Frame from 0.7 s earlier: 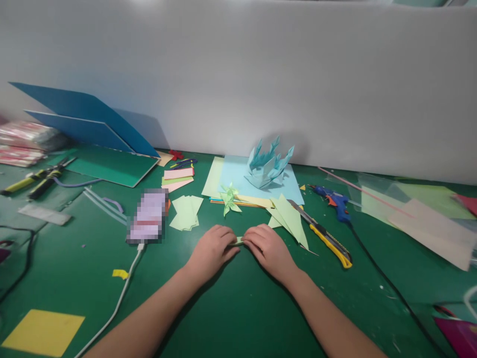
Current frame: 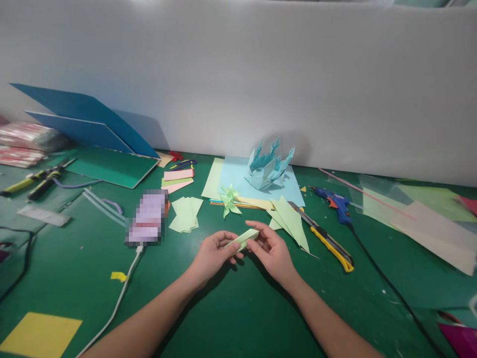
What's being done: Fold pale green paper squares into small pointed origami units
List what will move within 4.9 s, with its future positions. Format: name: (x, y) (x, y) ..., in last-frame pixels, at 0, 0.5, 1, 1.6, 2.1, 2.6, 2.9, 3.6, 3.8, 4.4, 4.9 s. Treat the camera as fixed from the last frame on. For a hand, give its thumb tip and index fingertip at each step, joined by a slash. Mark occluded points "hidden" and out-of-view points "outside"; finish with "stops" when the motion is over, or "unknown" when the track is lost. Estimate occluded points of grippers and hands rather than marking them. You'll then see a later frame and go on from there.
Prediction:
pale green folded origami unit: (242, 240) (241, 242) (240, 245) (240, 248) (239, 250) (240, 249) (240, 246) (239, 243) (238, 242) (236, 243) (234, 243)
left hand: (246, 243)/(238, 243) (241, 235)/(235, 246) (242, 234)/(236, 244) (244, 237)/(236, 248) (244, 240)/(237, 248) (249, 246)/(238, 252) (250, 248)/(239, 251) (243, 240)/(235, 246) stops
right hand: (248, 241)/(245, 224) (244, 244)/(239, 230) (245, 242)/(241, 236) (242, 243)/(240, 242) (241, 245)/(237, 245) (243, 245)/(240, 245) (243, 245)/(241, 244) (245, 245)/(243, 249) (244, 245)/(241, 251) (240, 250)/(238, 253) (241, 250)/(236, 251)

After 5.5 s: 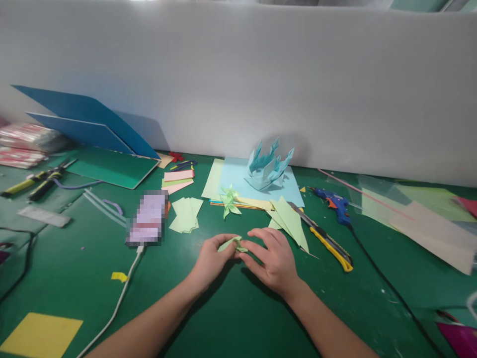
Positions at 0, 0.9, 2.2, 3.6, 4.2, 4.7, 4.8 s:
right hand: (243, 252)/(240, 245) (244, 251)/(237, 247) (243, 245)/(238, 247) stops

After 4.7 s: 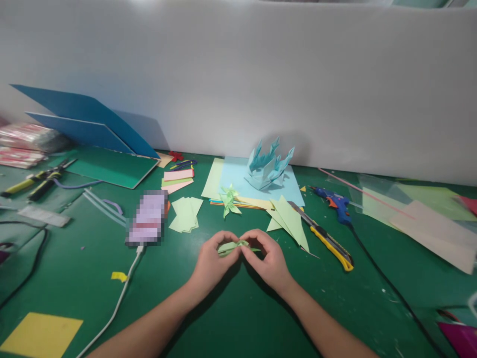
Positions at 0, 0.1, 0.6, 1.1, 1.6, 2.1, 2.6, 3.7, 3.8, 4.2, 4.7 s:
left hand: (239, 247)/(237, 244) (239, 247)/(237, 244) (240, 248)/(235, 243) (241, 244)/(227, 227) (242, 244)/(229, 228) (242, 243)/(226, 233) (244, 245)/(237, 245) (242, 240)/(237, 245) (243, 240)/(237, 246) (242, 238)/(235, 244) (245, 243)/(236, 240)
right hand: (244, 246)/(240, 243) (246, 245)/(242, 245) (247, 245)/(243, 250) (247, 238)/(246, 249) (243, 242)/(247, 241) (240, 243)/(242, 248) (239, 245)/(242, 250) (237, 247)/(243, 253) (236, 248)/(244, 254) (236, 250)/(244, 258) (240, 244)/(251, 260)

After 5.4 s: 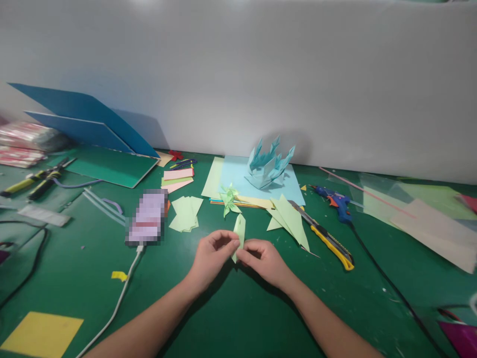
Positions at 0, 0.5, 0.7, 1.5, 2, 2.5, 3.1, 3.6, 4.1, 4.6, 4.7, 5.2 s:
pale green folded origami unit: (238, 237) (237, 239) (238, 240) (241, 240) (241, 242) (240, 247) (241, 245) (244, 247) (241, 241) (237, 241) stops
left hand: (243, 243)/(237, 240) (238, 244)/(243, 243) (240, 245)/(240, 243) (245, 244)/(238, 238) (245, 239)/(237, 243) (244, 238)/(236, 246) (246, 242)/(237, 249) (243, 246)/(238, 251) (243, 245)/(238, 249) (242, 238)/(235, 244) (242, 238)/(234, 244) (243, 240)/(241, 240)
right hand: (235, 249)/(245, 267) (241, 242)/(245, 243) (245, 238)/(247, 246) (247, 240)/(245, 231) (247, 241)/(244, 239) (246, 244)/(240, 244) (245, 244)/(240, 245) (247, 248)/(241, 247) (242, 244)/(243, 238) (243, 245)/(246, 249) (244, 244)/(245, 250) (244, 246)/(239, 253)

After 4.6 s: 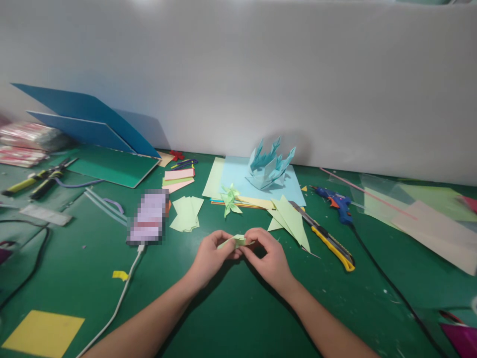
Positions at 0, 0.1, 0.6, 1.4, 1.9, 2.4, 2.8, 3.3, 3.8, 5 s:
left hand: (243, 238)/(235, 244) (242, 239)/(235, 245) (244, 241)/(241, 240) (242, 247)/(241, 242) (241, 243)/(239, 239) (240, 244)/(239, 236) (241, 238)/(238, 234) (241, 237)/(238, 236) (241, 236)/(239, 234) (240, 240)/(238, 241)
right hand: (244, 245)/(247, 249) (245, 244)/(246, 250) (244, 247)/(239, 253) (244, 250)/(238, 258) (244, 247)/(241, 245) (244, 250)/(235, 245) (245, 246)/(237, 243) (242, 247)/(239, 243) (242, 250)/(236, 245) (240, 246)/(237, 248)

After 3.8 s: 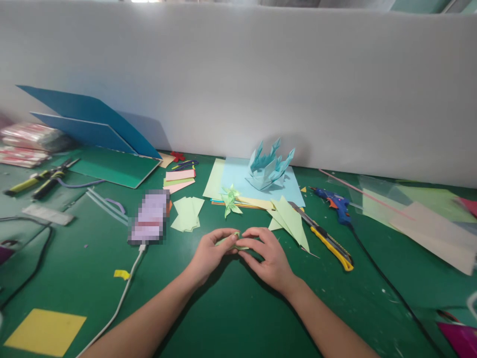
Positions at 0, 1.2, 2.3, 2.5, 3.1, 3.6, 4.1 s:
right hand: (242, 249)/(237, 245) (240, 246)/(238, 248) (241, 246)/(239, 248) (242, 245)/(239, 244) (246, 244)/(243, 249) (249, 242)/(250, 249) (246, 242)/(247, 249)

